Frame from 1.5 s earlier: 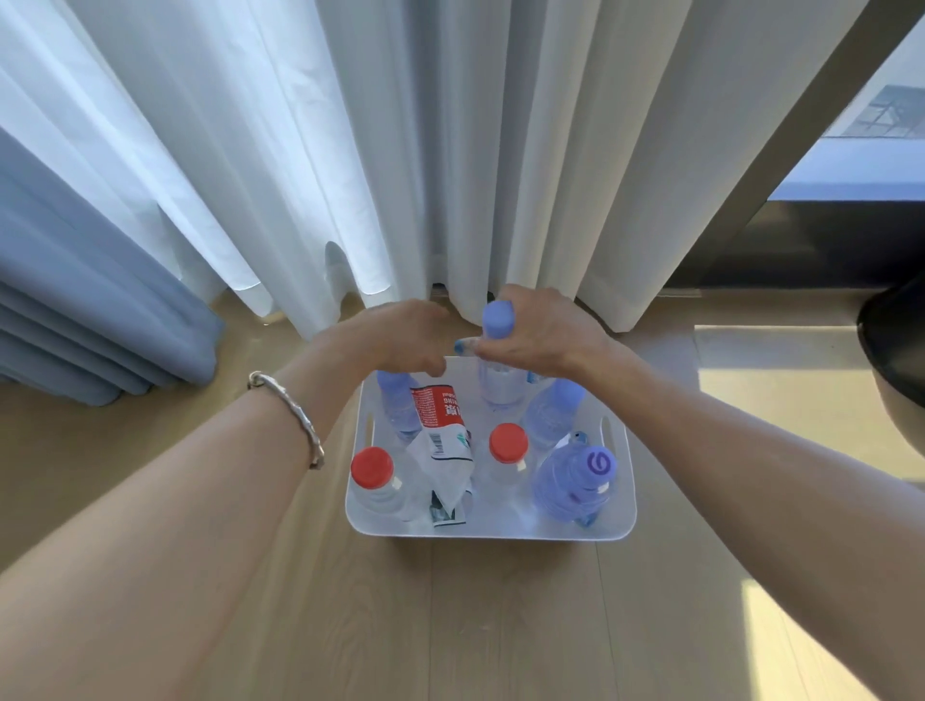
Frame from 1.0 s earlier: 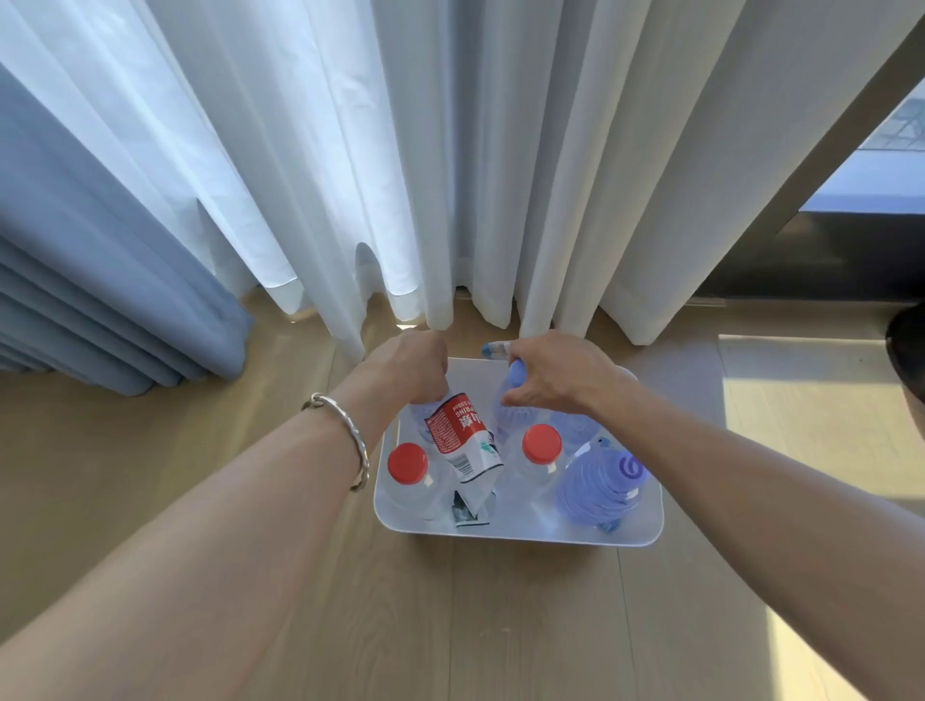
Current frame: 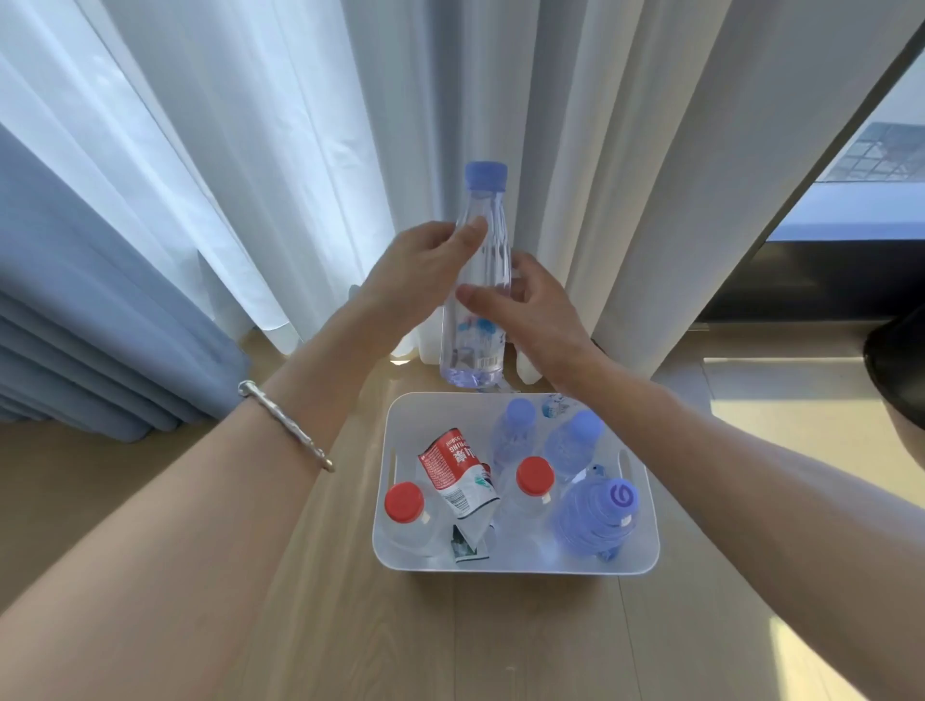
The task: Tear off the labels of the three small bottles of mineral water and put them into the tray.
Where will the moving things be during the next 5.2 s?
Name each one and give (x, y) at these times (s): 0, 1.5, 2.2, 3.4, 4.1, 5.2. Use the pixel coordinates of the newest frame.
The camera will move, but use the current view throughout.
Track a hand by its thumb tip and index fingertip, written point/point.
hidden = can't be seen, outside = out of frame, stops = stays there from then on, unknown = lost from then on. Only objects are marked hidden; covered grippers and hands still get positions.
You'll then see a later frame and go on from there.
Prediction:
small blue-capped water bottle: (478, 282) (463, 251) (458, 248) (421, 276) (471, 258) (438, 263)
clear and blue bottle label: (476, 327) (465, 310) (469, 303) (466, 316) (517, 279) (499, 278)
left hand: (484, 211)/(484, 234) (493, 238)/(456, 235) (468, 221)/(459, 236) (420, 238)/(425, 267) (479, 260)/(482, 249) (473, 247)/(429, 239)
right hand: (461, 286)/(479, 257) (487, 288)/(491, 301) (489, 277)/(497, 291) (447, 308)/(432, 323) (534, 265)/(503, 285) (493, 280)/(473, 298)

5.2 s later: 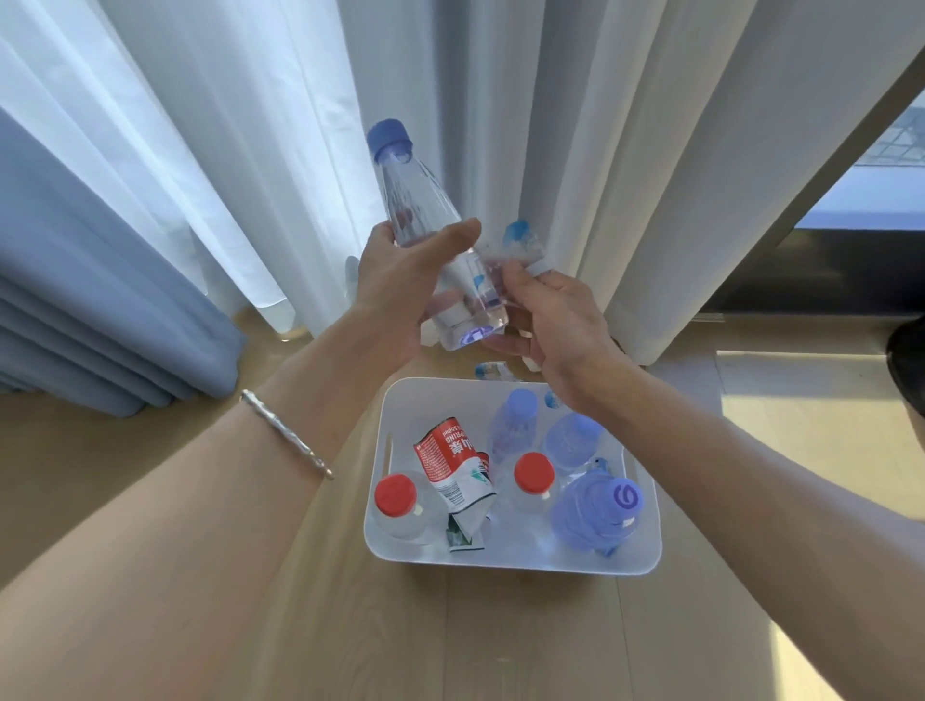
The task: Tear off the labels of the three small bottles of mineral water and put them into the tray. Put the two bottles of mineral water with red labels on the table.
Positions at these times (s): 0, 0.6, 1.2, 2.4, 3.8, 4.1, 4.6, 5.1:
small blue-capped water bottle: (438, 241) (428, 252) (391, 258) (354, 262) (458, 418) (443, 445) (441, 479) (448, 499)
clear and blue bottle label: (504, 260) (520, 266) (473, 303) (421, 382) hidden hidden (432, 388) (432, 388)
left hand: (477, 225)/(429, 215) (444, 245)/(450, 240) (402, 246)/(407, 244) (375, 251)/(389, 231) (455, 431)/(456, 389) (440, 429)/(440, 405) (436, 456)/(414, 416) (380, 550)/(403, 516)
right hand: (497, 262)/(475, 281) (521, 270)/(499, 279) (466, 311)/(472, 328) (426, 375)/(444, 380) (502, 355)/(475, 357) (499, 372)/(474, 380) (545, 443)/(519, 439) (549, 537)/(512, 467)

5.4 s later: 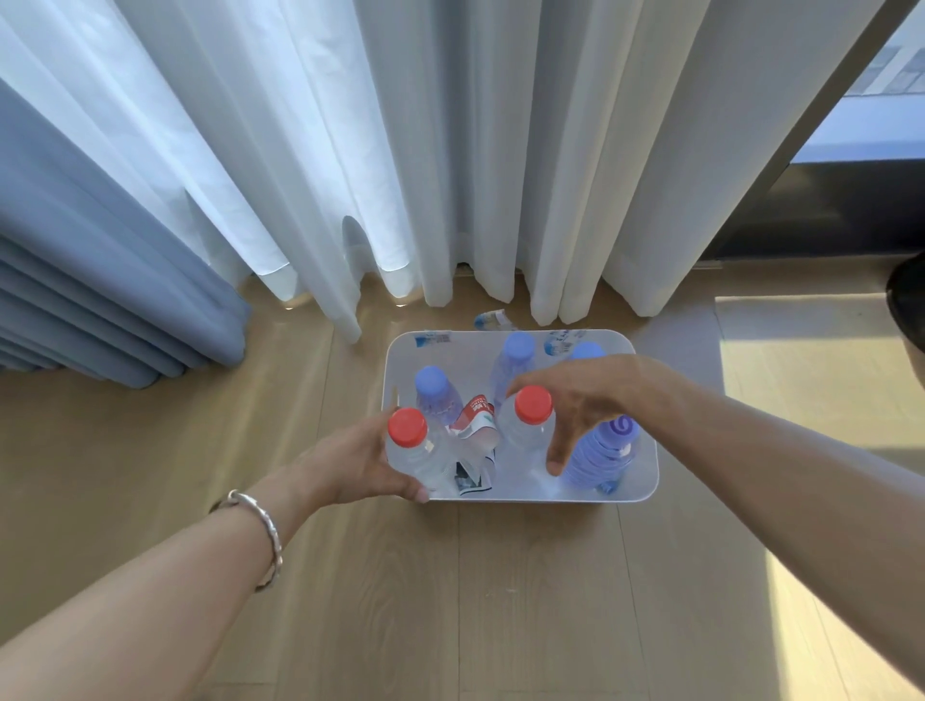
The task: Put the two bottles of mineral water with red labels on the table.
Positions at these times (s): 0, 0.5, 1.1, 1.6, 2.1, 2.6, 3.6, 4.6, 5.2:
red-capped clear water bottle: (416, 452) (420, 426) (394, 225) (406, 236) (323, 158) (363, 186) outside hidden hidden
red-capped clear water bottle: (526, 426) (525, 414) (641, 198) (649, 156) (584, 337) (564, 343) outside hidden hidden
red and white bottle label: (474, 426) (475, 413) (473, 235) (504, 283) (507, 405) (513, 389) (532, 302) hidden hidden
left hand: (430, 500)/(427, 436) (421, 468)/(444, 415) (368, 230)/(434, 226) (421, 159)/(477, 194) (288, 58)/(371, 146) (352, 103)/(412, 184) outside unknown
right hand: (545, 473)/(505, 402) (540, 450)/(523, 396) (668, 195)/(586, 187) (668, 51)/(535, 143) (523, 305)/(497, 317) (506, 297)/(488, 323) outside unknown

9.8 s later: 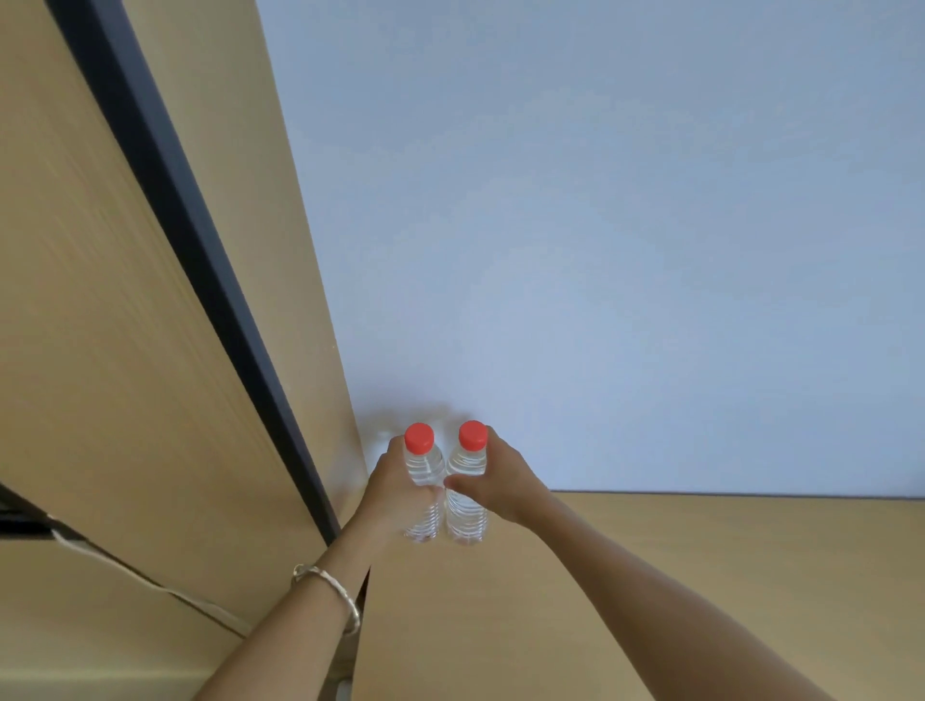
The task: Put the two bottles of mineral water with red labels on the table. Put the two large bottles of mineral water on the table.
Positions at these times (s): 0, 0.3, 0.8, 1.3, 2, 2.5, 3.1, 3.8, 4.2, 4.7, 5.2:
red-capped clear water bottle: (422, 484) (424, 484) (424, 484) (423, 488) (586, 606) hidden hidden hidden hidden hidden hidden
red-capped clear water bottle: (467, 484) (472, 485) (470, 486) (473, 494) (635, 578) hidden hidden hidden hidden hidden hidden
left hand: (432, 490)/(426, 476) (436, 493)/(433, 472) (436, 495)/(438, 477) (442, 503)/(415, 453) outside/(884, 430) unknown
right hand: (447, 479)/(458, 439) (450, 485)/(459, 444) (451, 487)/(462, 444) (446, 493)/(472, 436) outside unknown

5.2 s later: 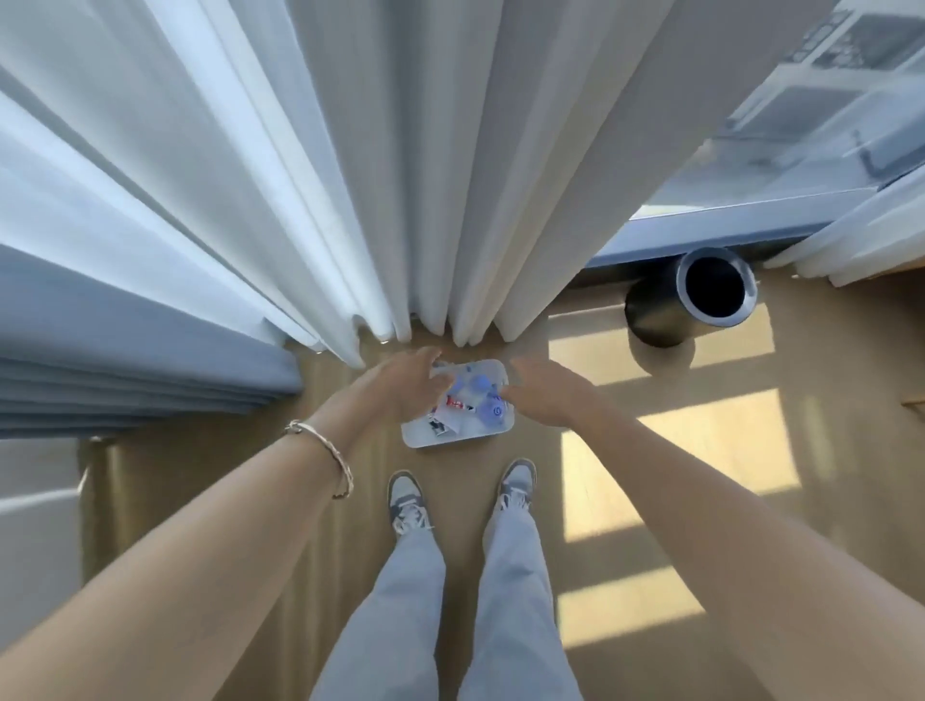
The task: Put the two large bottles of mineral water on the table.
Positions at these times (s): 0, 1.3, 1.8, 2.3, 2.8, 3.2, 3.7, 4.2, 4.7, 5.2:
large ribbed blue-tinted water bottle: (493, 413) (493, 413) (482, 414) (468, 393) (435, 201) hidden hidden hidden hidden hidden
small blue-capped water bottle: (481, 386) (481, 386) (480, 390) (490, 353) (545, 180) hidden hidden hidden hidden hidden
left hand: (445, 371)/(435, 357) (504, 405)/(493, 398) (487, 412)/(487, 410) (473, 372)/(467, 369) (478, 108)/(471, 101) unknown
right hand: (503, 389)/(511, 380) (479, 380)/(483, 372) (482, 388)/(486, 378) (497, 351)/(501, 342) (543, 147)/(558, 134) unknown

